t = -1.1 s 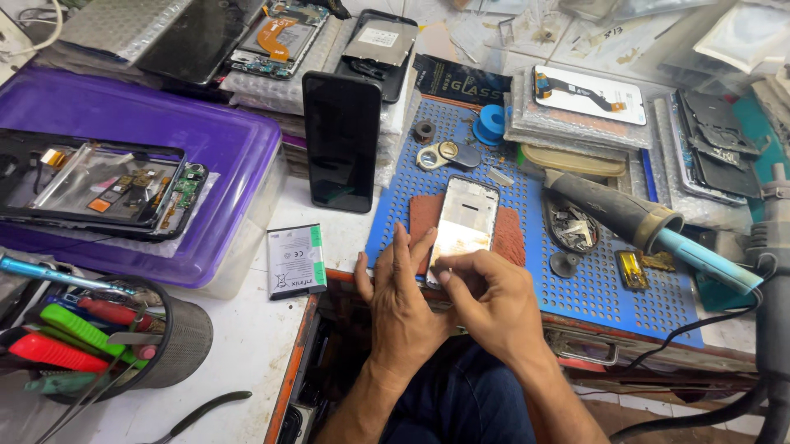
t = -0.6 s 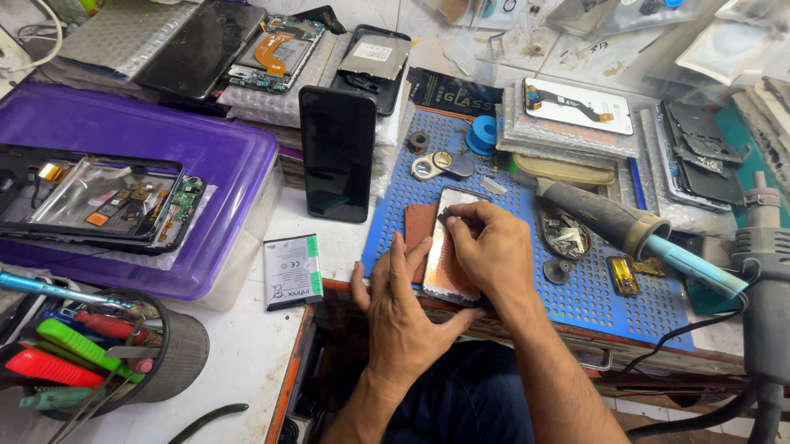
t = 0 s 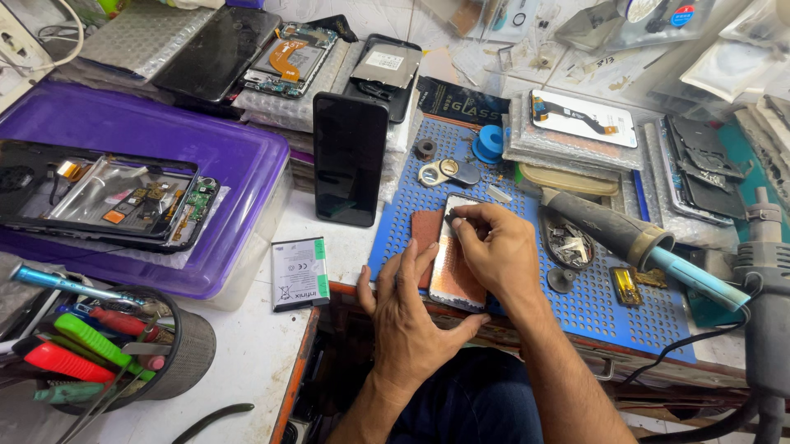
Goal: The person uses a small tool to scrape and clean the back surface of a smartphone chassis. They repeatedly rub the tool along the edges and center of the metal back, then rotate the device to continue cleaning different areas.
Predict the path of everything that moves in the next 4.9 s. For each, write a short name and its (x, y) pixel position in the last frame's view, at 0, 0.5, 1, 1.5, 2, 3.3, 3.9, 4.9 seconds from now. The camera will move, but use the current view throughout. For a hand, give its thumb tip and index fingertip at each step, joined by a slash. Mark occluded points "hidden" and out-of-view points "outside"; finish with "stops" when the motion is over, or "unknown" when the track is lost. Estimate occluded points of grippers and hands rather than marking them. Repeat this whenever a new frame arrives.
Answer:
small dark scraping tool: (452, 222) (449, 228) (453, 202) (452, 208) (448, 237) (456, 196) (451, 195) (439, 304)
left hand: (485, 322)/(409, 242) (483, 321)/(418, 245) (483, 321)/(423, 249) (482, 321)/(423, 246) (481, 322)/(422, 249) stops
right hand: (460, 224)/(461, 213) (459, 225)/(461, 214) (463, 211)/(465, 204) (457, 211)/(459, 201) (457, 238)/(461, 227) (464, 196)/(469, 185) (458, 198)/(461, 187) (452, 305)/(448, 289)

